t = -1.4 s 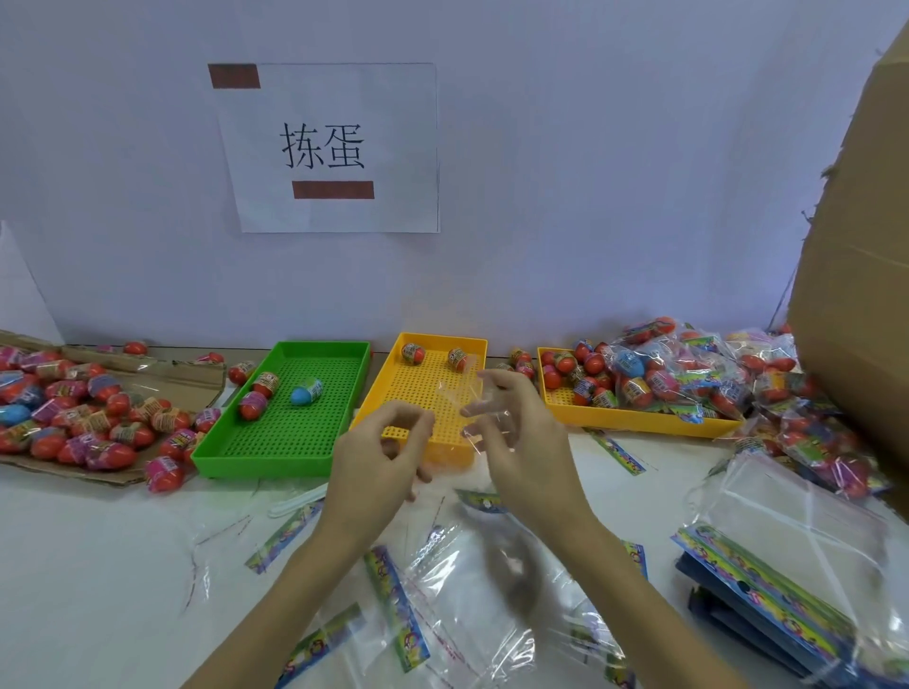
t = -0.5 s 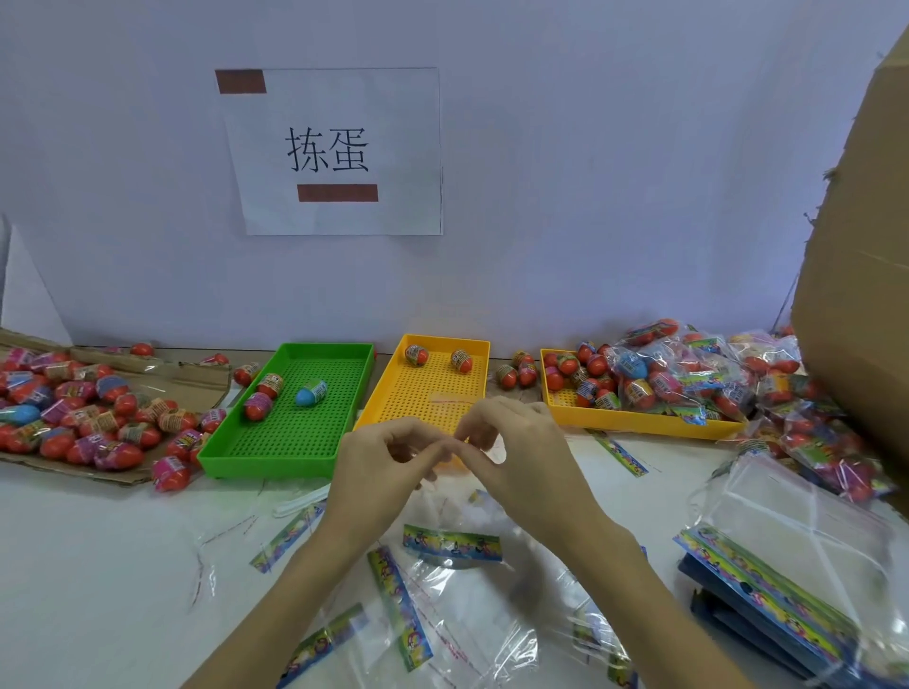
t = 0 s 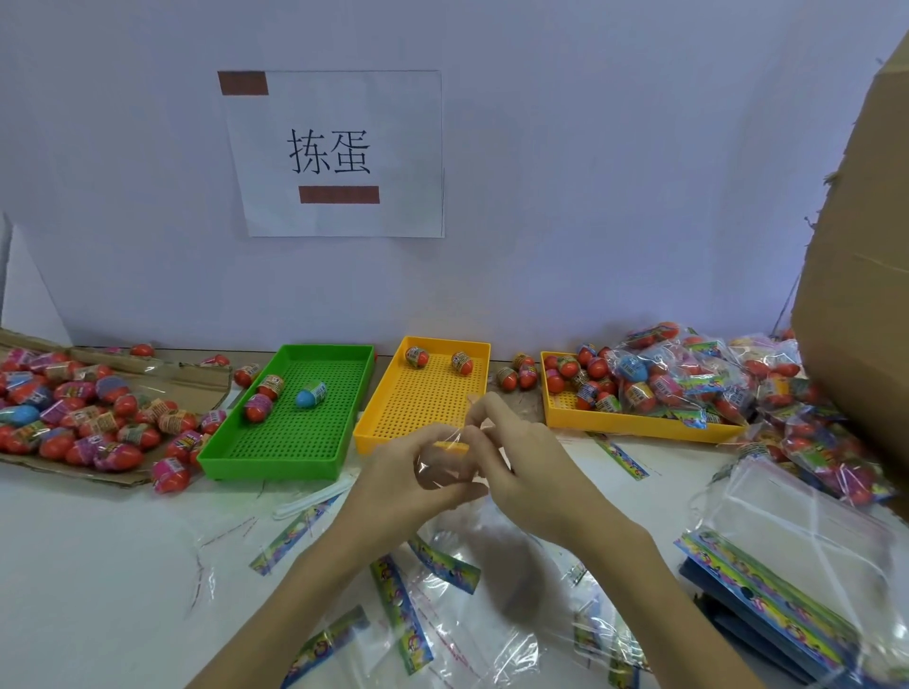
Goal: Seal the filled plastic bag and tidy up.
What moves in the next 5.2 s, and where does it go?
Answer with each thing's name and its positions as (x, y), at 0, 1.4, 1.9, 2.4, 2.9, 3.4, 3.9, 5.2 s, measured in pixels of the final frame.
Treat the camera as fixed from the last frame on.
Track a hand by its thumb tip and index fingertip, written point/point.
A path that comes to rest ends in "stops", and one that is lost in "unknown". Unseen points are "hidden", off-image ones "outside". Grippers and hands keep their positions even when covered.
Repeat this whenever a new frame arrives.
small clear plastic bag with colorful header: (452, 504) (432, 470) (409, 444) (407, 440) (423, 468) (426, 466) (418, 487) (427, 496)
red toy egg with yellow label: (462, 364) (462, 364) (455, 362) (468, 347) (448, 388) (460, 383) (439, 414) (425, 494)
left hand: (487, 487)/(478, 440) (451, 445)/(449, 448) (414, 419)/(418, 418) (414, 416)/(415, 417) (431, 431)/(436, 424) (429, 430)/(435, 426) (442, 438)/(445, 425) (447, 439)/(448, 428)
right hand: (465, 432)/(467, 438) (489, 403)/(476, 402) (456, 363)/(438, 330) (461, 338)/(470, 330) (454, 396)/(448, 369) (458, 391)/(453, 368) (439, 420)/(434, 391) (433, 437)/(428, 443)

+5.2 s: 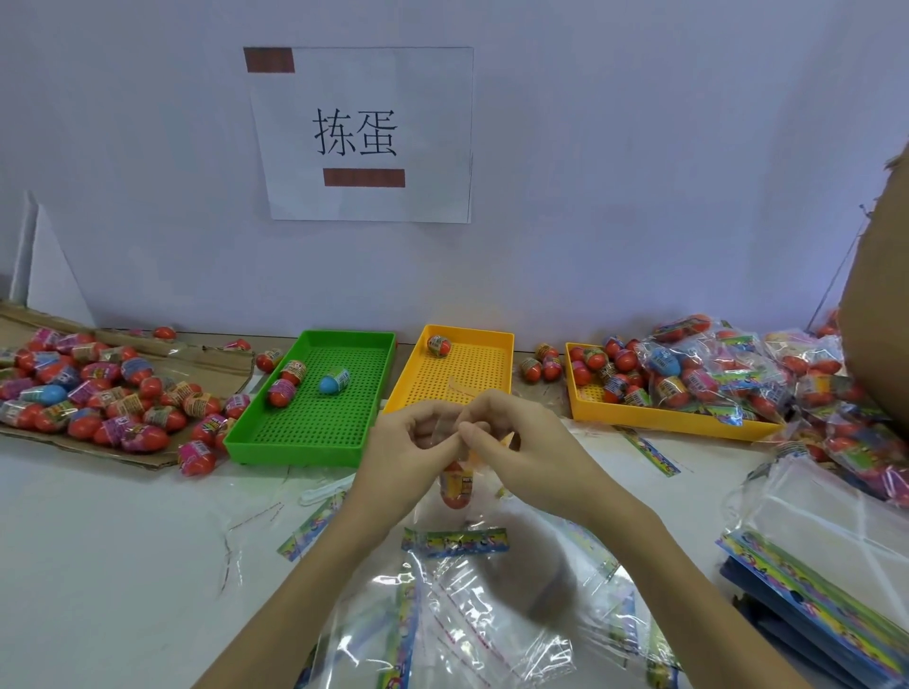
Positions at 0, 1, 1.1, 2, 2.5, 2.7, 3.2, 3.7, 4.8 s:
small clear plastic bag with colorful header: (457, 486) (446, 437) (443, 434) (443, 438) (457, 448) (460, 446) (464, 472) (468, 474) (475, 456)
red toy egg with yellow label: (456, 484) (433, 433) (430, 431) (432, 452) (442, 454) (440, 452) (455, 479) (453, 477) (455, 456)
red toy egg with grey label: (439, 345) (439, 345) (439, 345) (496, 356) (504, 380) (505, 395) (491, 409) (485, 423) (497, 430)
left hand: (477, 429)/(477, 417) (449, 438)/(452, 387) (447, 431)/(444, 385) (459, 406)/(447, 383) (485, 439)/(481, 394) (482, 437)/(478, 388) (461, 418)/(484, 396) (455, 411)/(477, 384) (504, 464)/(491, 390)
right hand: (464, 427)/(459, 433) (485, 345)/(463, 345) (467, 331)/(447, 330) (492, 362)/(491, 338) (499, 396)/(499, 361) (499, 405)/(493, 377) (491, 417)/(493, 394) (484, 433)/(485, 399) (490, 438)/(497, 413)

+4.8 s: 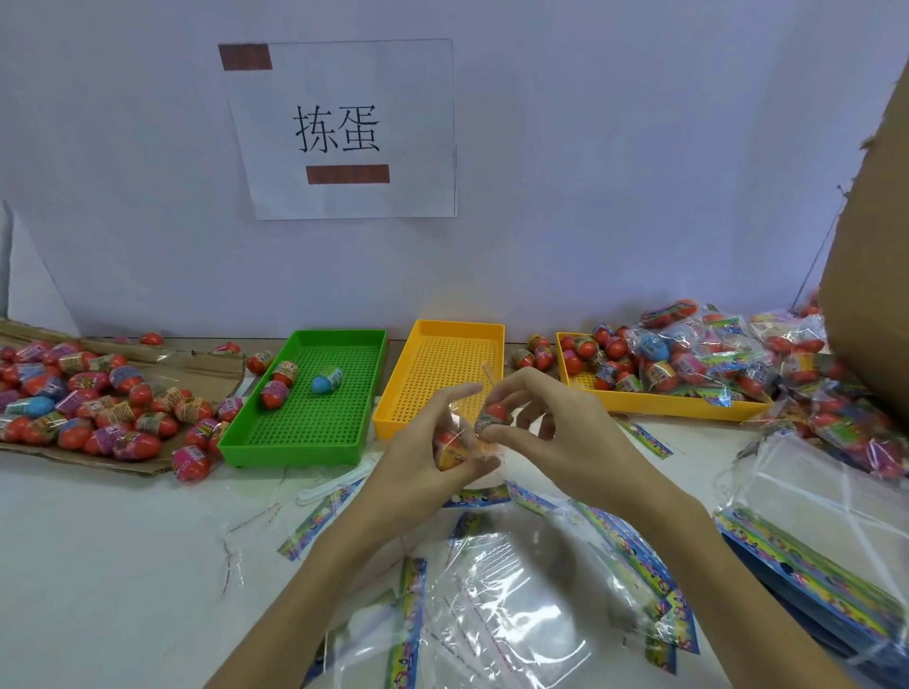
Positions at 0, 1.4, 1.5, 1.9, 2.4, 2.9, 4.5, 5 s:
small clear plastic bag with colorful header: (470, 448) (475, 453) (478, 450) (473, 442) (479, 446) (481, 481) hidden hidden
red toy egg with yellow label: (450, 449) (452, 453) (463, 444) (464, 438) (464, 440) (469, 471) hidden hidden
red toy egg with grey label: (491, 420) (490, 449) (500, 440) (501, 439) (503, 445) (501, 472) hidden hidden
left hand: (500, 454)/(484, 382) (506, 488)/(490, 400) (500, 487)/(491, 405) (492, 464)/(486, 409) (494, 481)/(495, 412) (497, 454)/(501, 420) unknown
right hand: (485, 429)/(491, 404) (491, 419)/(494, 425) (498, 411)/(503, 415) (504, 407)/(509, 419) (510, 403)/(506, 417) (492, 415)/(490, 418) (253, 423)/(279, 361) (283, 398)/(261, 361)

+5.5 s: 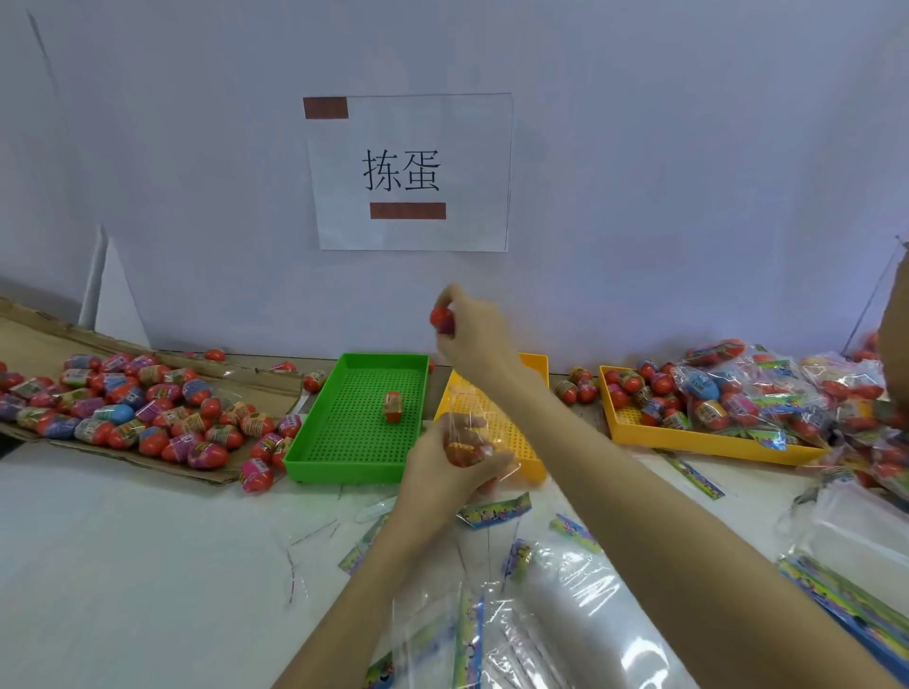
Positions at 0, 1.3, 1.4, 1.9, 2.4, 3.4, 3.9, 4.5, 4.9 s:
small clear plastic bag with colorful header: (480, 457) (484, 463) (491, 468) (511, 462) (516, 474) (512, 471) (493, 472) (498, 468) (508, 467)
red toy egg with yellow label: (463, 452) (463, 454) (468, 459) (490, 474) (498, 477) (493, 495) (479, 492) (484, 486) (493, 490)
red toy egg with grey label: hidden (485, 457) (494, 459) (513, 471) (514, 476) (514, 486) (503, 479) (510, 480) (518, 484)
red toy egg with orange label: (393, 408) (494, 345) (524, 367) (603, 409) (571, 452) (516, 451) (482, 440) (496, 444) (516, 444)
blue toy egg: (395, 407) (395, 407) (395, 407) (395, 407) (395, 407) (395, 407) (395, 407) (560, 411) (561, 382)
red toy egg with pink label: (443, 318) (474, 379) stops
left hand: (507, 455)/(482, 426) (515, 458)/(485, 413) (520, 462)/(492, 415) (552, 486)/(532, 423) (560, 481)/(533, 423) (523, 451)/(511, 446) (490, 427)/(486, 425) (508, 426)/(489, 406) (517, 428)/(498, 411)
right hand: (445, 335)/(444, 314) (485, 343)/(483, 334) (516, 362)/(513, 352) (564, 420)/(566, 391) (534, 453)/(535, 429) (555, 435)/(547, 425) (535, 405)/(524, 375) (542, 414)/(554, 387) (562, 394)/(565, 371)

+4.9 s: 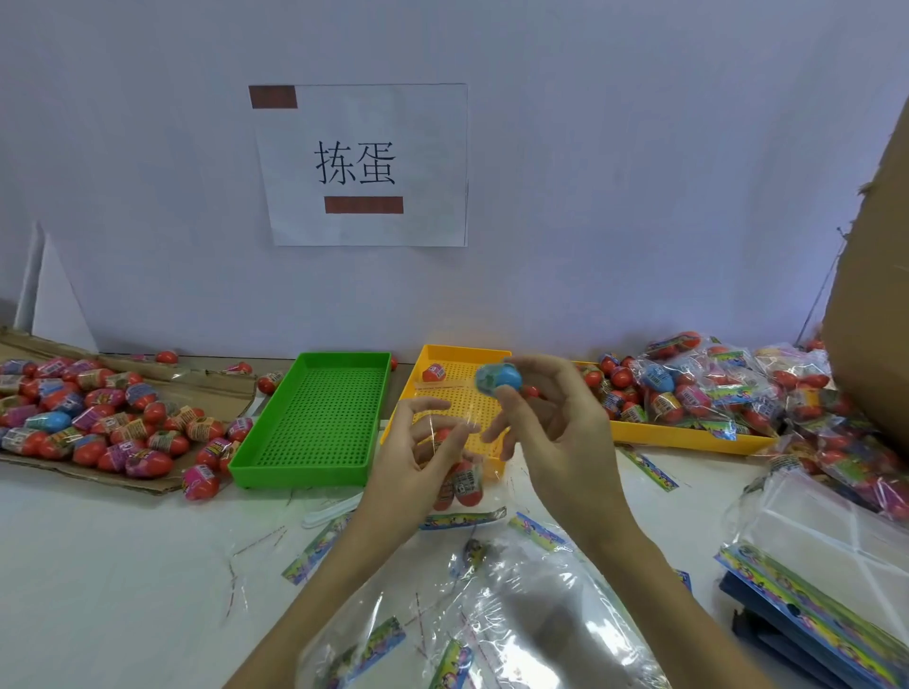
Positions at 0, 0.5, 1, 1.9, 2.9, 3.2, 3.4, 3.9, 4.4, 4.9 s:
small clear plastic bag with colorful header: (457, 466) (459, 467) (468, 476) (473, 479) (477, 487) (484, 491) (486, 492) (487, 494) (487, 487) (440, 462)
red toy egg with yellow label: (442, 490) hidden hidden (448, 499) (458, 518) (473, 515) (471, 515) (473, 518) (470, 514) (421, 486)
red toy egg with grey label: (467, 483) (465, 491) (464, 498) (477, 507) (489, 523) (502, 517) (501, 519) (502, 522) (501, 520) (450, 492)
red toy egg with orange label: (438, 445) (446, 450) (461, 459) (467, 468) (470, 483) (485, 480) (487, 483) (486, 484) (483, 483) (431, 456)
blue toy egg: (498, 378) (482, 420) (480, 421) (495, 471) (498, 478) (508, 476) (507, 477) (505, 478) (508, 476) (460, 454)
left hand: (465, 426)/(449, 409) (479, 450)/(468, 397) (452, 426)/(462, 388) (468, 436)/(475, 427) (459, 430)/(459, 425) (464, 425)/(477, 425) (461, 431)/(481, 424) (470, 438)/(489, 428) (452, 434)/(470, 428) (403, 417)/(418, 408)
right hand: (506, 390)/(510, 367) (487, 419)/(476, 396) (488, 422)/(473, 399) (486, 442)/(494, 447) (515, 413)/(502, 410) (488, 420)/(484, 414) (480, 426)/(478, 413) (494, 423)/(487, 414) (560, 387)/(564, 391) (577, 419)/(573, 432)

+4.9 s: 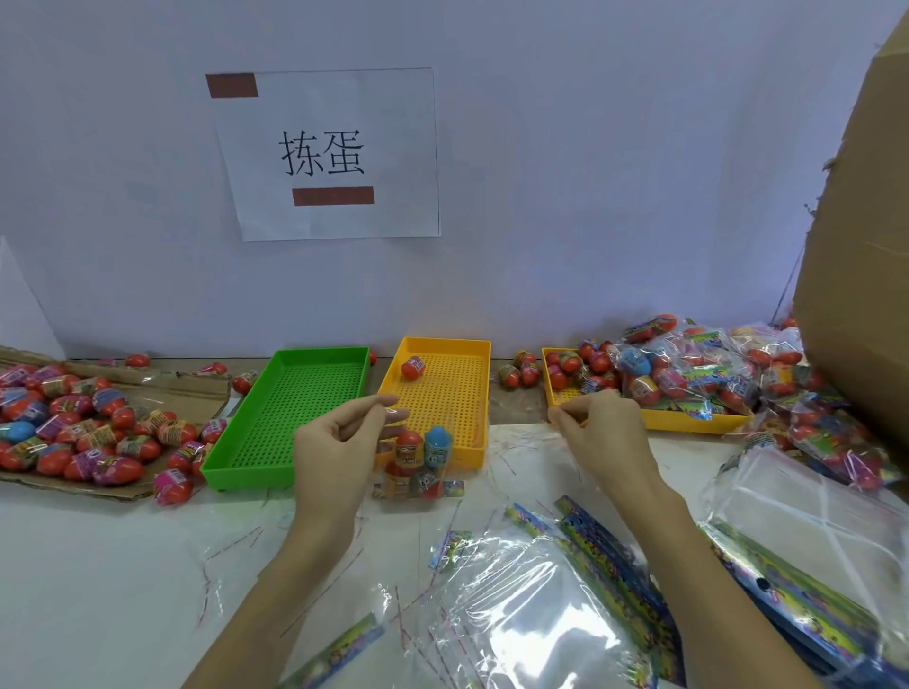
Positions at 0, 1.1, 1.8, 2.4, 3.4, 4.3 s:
small clear plastic bag with colorful header: (416, 455) (453, 469) (459, 460) (461, 473) (459, 477) (449, 499)
red toy egg with yellow label: (398, 480) (434, 492) (442, 484) (446, 496) (442, 497) (436, 528)
red toy egg with grey label: (428, 484) (466, 493) (473, 484) (477, 496) (475, 497) (467, 512)
red toy egg with orange label: (408, 449) (443, 456) (451, 450) (453, 461) (451, 461) (425, 489)
blue toy egg: (438, 446) (471, 452) (480, 446) (481, 456) (478, 457) (452, 473)
left hand: (377, 411)/(392, 401) (427, 433)/(432, 420) (422, 428)/(422, 415) (424, 434)/(427, 419) (395, 442)/(419, 436) (447, 438)/(449, 422)
right hand: (555, 406)/(552, 419) (481, 415)/(477, 418) (492, 412)/(493, 413) (497, 419)/(489, 418) (515, 430)/(491, 427) (460, 439)/(451, 404)

